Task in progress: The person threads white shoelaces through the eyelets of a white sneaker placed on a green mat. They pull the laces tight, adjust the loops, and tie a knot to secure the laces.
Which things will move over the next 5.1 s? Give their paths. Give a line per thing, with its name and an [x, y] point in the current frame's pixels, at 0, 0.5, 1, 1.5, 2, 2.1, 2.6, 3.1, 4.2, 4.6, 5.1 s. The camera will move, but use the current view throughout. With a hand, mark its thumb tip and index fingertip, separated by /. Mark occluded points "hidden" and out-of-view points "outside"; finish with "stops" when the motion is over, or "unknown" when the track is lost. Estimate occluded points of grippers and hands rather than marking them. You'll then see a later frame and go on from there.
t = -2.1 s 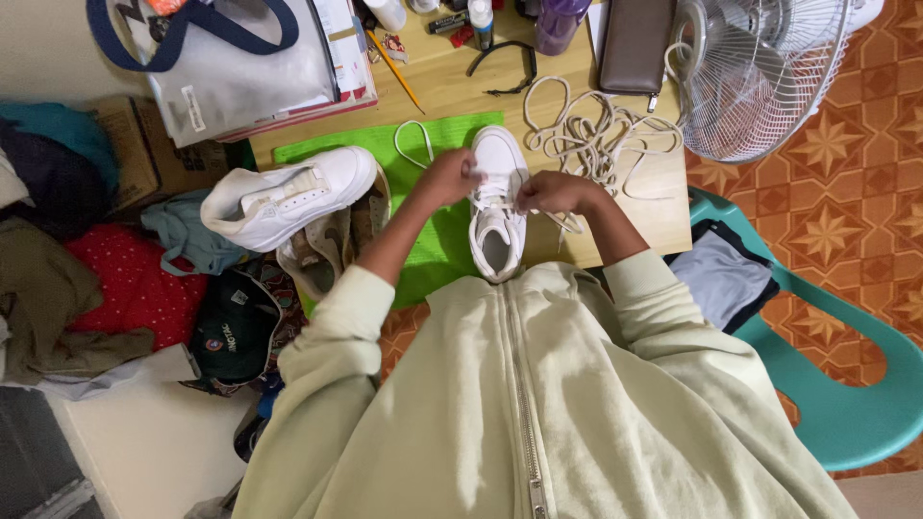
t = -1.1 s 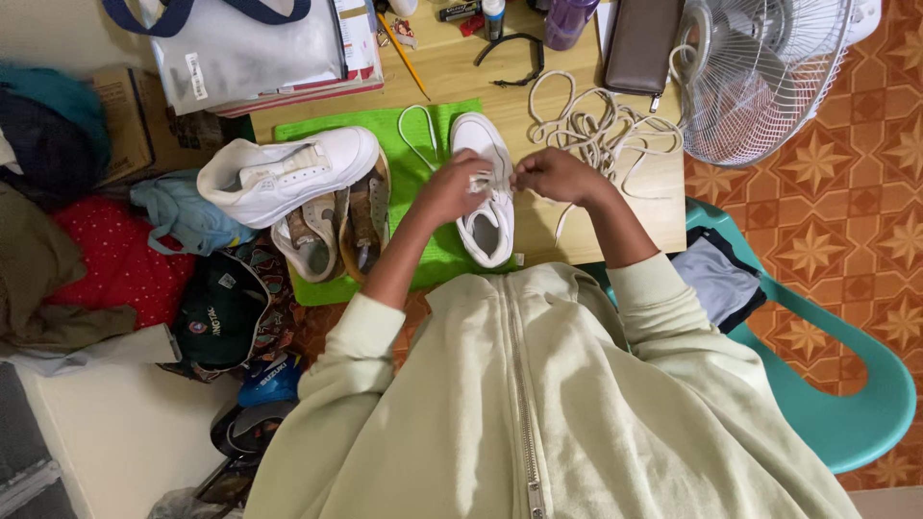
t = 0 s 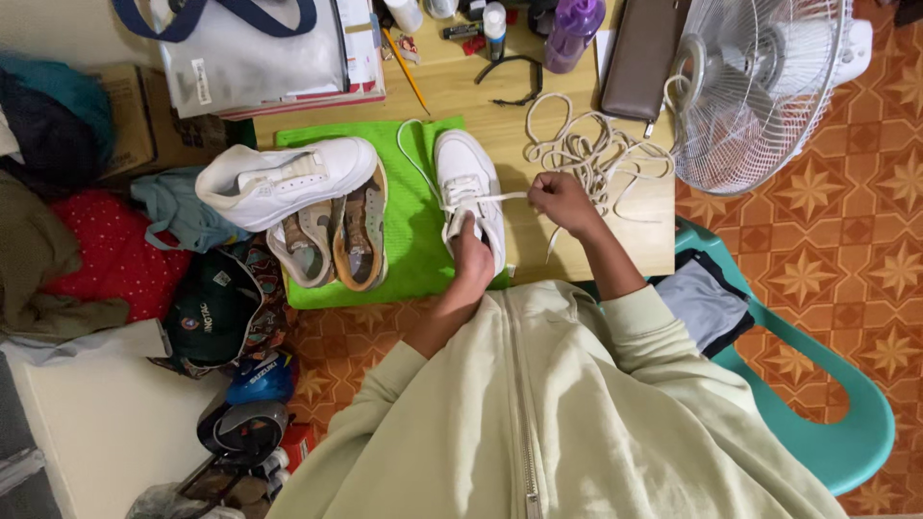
white sneaker: [469, 199] [476, 182] stops
white shoelace: [487, 198] [500, 203] [507, 196] [510, 183] [505, 194] [515, 182] [513, 153] [512, 173] [503, 148] [497, 132] [491, 125]
left hand: [467, 214]/[469, 206] [468, 214]/[483, 198] [454, 208]/[469, 193] [453, 194]/[450, 183] [509, 207]/[515, 181] [515, 189]/[520, 162] [506, 149]/[502, 123] [497, 148]/[501, 129] [508, 144]/[505, 149] [469, 135]/[473, 146] [443, 119]/[447, 128]
right hand: [531, 195]/[534, 203] [536, 193]/[546, 202] [556, 203]/[564, 211] [620, 188]/[622, 160] [530, 192]/[519, 168] [524, 184]/[512, 151] [514, 160]/[505, 129] [521, 144]/[526, 137] [512, 157]/[520, 147] [578, 135]/[581, 128] [645, 151]/[651, 149]

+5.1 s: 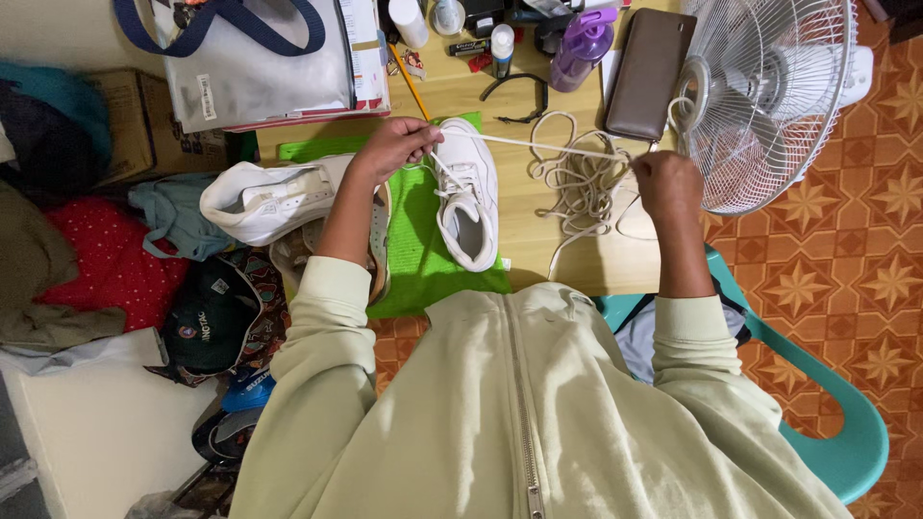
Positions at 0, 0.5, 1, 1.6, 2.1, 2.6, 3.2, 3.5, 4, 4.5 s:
white sneaker: [466, 196] [466, 196] [467, 195] [471, 193] [466, 192] [455, 197] [447, 200] [433, 203] [433, 205] [430, 213]
white shoelace: [483, 138] [489, 140] [480, 158] [479, 164] [474, 165] [461, 172] stops
left hand: [436, 132]/[440, 142] [461, 176]/[462, 172] [462, 198]/[461, 190] [471, 199]/[469, 194] [457, 195]/[461, 197] [448, 195]/[450, 196] [444, 195]/[444, 192] [443, 195]/[444, 192] [447, 192]/[448, 190] [451, 192]/[447, 188]
right hand: [634, 166]/[640, 164] [542, 187]/[549, 187] [482, 188]/[494, 193] [481, 189]/[493, 193] [471, 203]/[486, 191] [477, 189]/[479, 186] [458, 195]/[467, 189] [471, 168]/[483, 176] [465, 182]/[472, 191] [469, 187]/[475, 189]

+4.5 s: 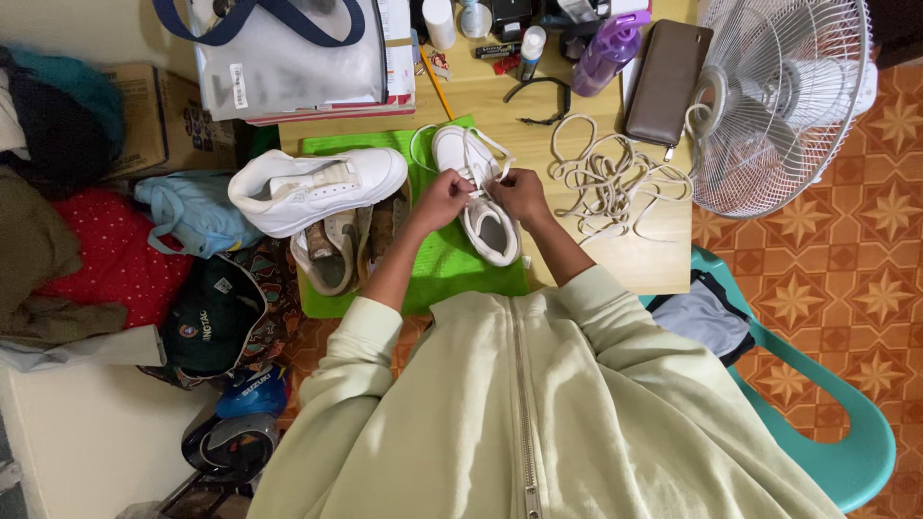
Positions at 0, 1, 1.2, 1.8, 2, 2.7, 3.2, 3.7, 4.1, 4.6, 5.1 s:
white shoelace: [476, 170] [459, 190] [460, 181] [470, 174] [468, 176] [471, 178] [457, 185] [460, 189] [465, 182] [455, 198] [449, 203]
left hand: [471, 190]/[467, 187] [439, 190]/[448, 190] [456, 193]/[447, 186] [466, 194]/[464, 195] [457, 198]/[458, 195] [468, 199]/[463, 195] [436, 196]/[431, 196] [436, 197]/[441, 203] [467, 198]/[454, 191] [439, 203]/[444, 209] [450, 202]/[445, 210]
right hand: [489, 186]/[494, 189] [483, 189]/[487, 190] [483, 186]/[489, 188] [480, 190]/[488, 171] [478, 186]/[486, 170] [484, 187]/[491, 169] [483, 188]/[489, 171] [481, 188]/[487, 172] [480, 190]/[485, 173] [476, 192]/[483, 175] [476, 189]/[479, 179]

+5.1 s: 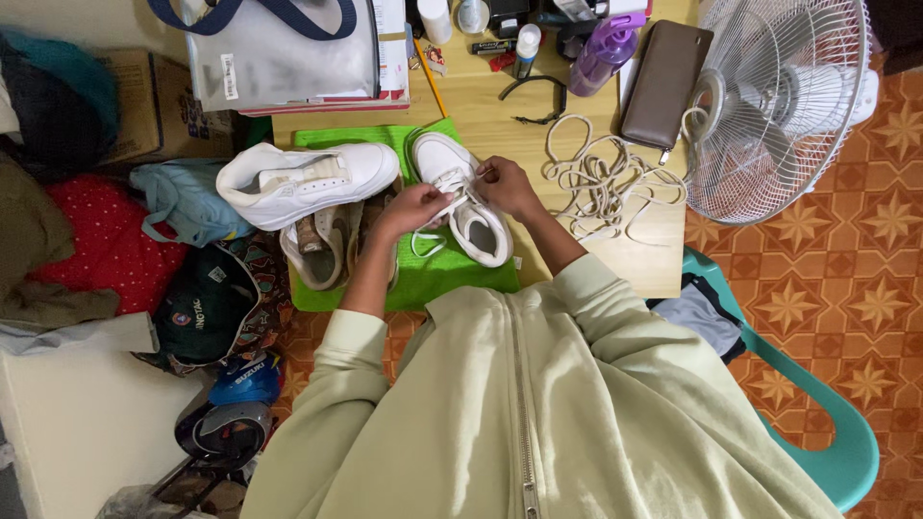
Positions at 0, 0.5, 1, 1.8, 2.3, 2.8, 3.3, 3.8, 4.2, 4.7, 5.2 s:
white sneaker: [461, 199] [462, 199] [463, 197] [468, 202] [471, 206] [476, 209] [492, 224] stops
white shoelace: [448, 199] [452, 196] [452, 192] [449, 198] [463, 214] [466, 214] [482, 196] [515, 209] [524, 212] [528, 208] [529, 196]
left hand: [449, 198]/[444, 206] [450, 203]/[452, 209] [450, 208]/[449, 212] [450, 202]/[441, 191] [462, 236]/[453, 230] [455, 229]/[450, 231] [488, 193]/[493, 180] [467, 235]/[464, 213] [469, 225]/[466, 223] [431, 186]/[435, 176] [479, 156]/[480, 148]
right hand: [476, 185]/[480, 175] [472, 190]/[477, 185] [473, 198]/[485, 194] [483, 239]/[468, 194] [490, 236]/[491, 231] [494, 233]/[495, 222] [483, 209]/[471, 193] [581, 142]/[569, 160] [644, 126]/[621, 143] [693, 114]/[667, 129] [657, 99]/[641, 112]

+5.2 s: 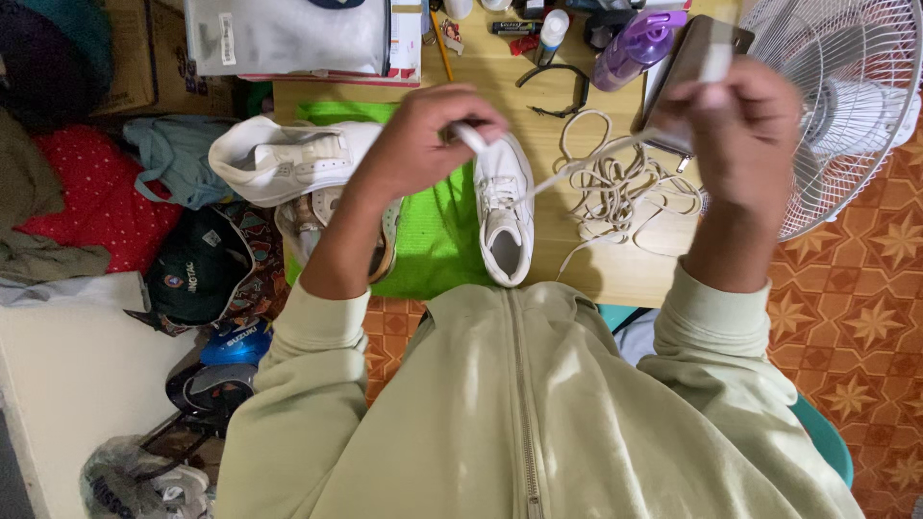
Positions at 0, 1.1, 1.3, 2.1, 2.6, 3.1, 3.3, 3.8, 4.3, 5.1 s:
white sneaker: [503, 208] [503, 208] [503, 208] [503, 208] [500, 213] [505, 251] [501, 246] [508, 225] [520, 218] [522, 141]
white shoelace: [548, 183] [507, 157] [507, 161] [549, 187] [547, 201] [570, 250] [582, 250] [611, 252] [592, 275] [567, 233]
left hand: [499, 136]/[501, 127] [519, 132]/[524, 133] [513, 142]/[518, 141] [478, 226]/[459, 203] [479, 240]/[479, 226] [476, 242]/[462, 241] [491, 224]/[468, 243] [478, 222]/[477, 217] [497, 201]/[491, 196] [491, 150]/[488, 143]
right hand: [698, 90]/[678, 103] [513, 124]/[505, 106] [520, 136]/[515, 131] [768, 97]/[739, 112] [704, 122]/[691, 131] [713, 192]/[692, 198] [726, 197]/[702, 205] [742, 196]/[722, 206] [760, 253]/[744, 246] [811, 232]/[790, 224]

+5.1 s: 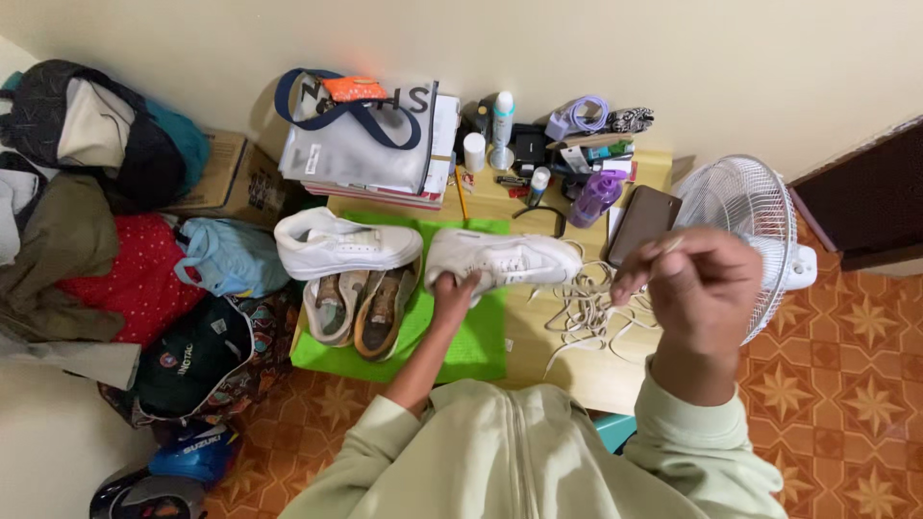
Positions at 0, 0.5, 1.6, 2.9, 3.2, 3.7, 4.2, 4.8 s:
white sneaker: [503, 261] [524, 259] [505, 244] [491, 226] [487, 217] [485, 218] [507, 244] [522, 273]
white shoelace: [526, 270] [534, 268] [556, 227] [540, 268] [525, 260] [519, 265] [522, 276] [514, 284]
left hand: [479, 274]/[477, 271] [499, 254]/[495, 249] [492, 262]/[482, 244] [500, 265]/[492, 245] [502, 263]/[495, 246] [502, 265]/[493, 247] [515, 265]/[505, 252] [516, 262]/[499, 247]
right hand: [674, 258]/[661, 255] [547, 202]/[541, 206] [688, 170]/[716, 135] [539, 242]/[537, 237] [531, 249]/[528, 242] [524, 249]/[527, 247] [532, 256]/[533, 248] [522, 263]/[522, 265]

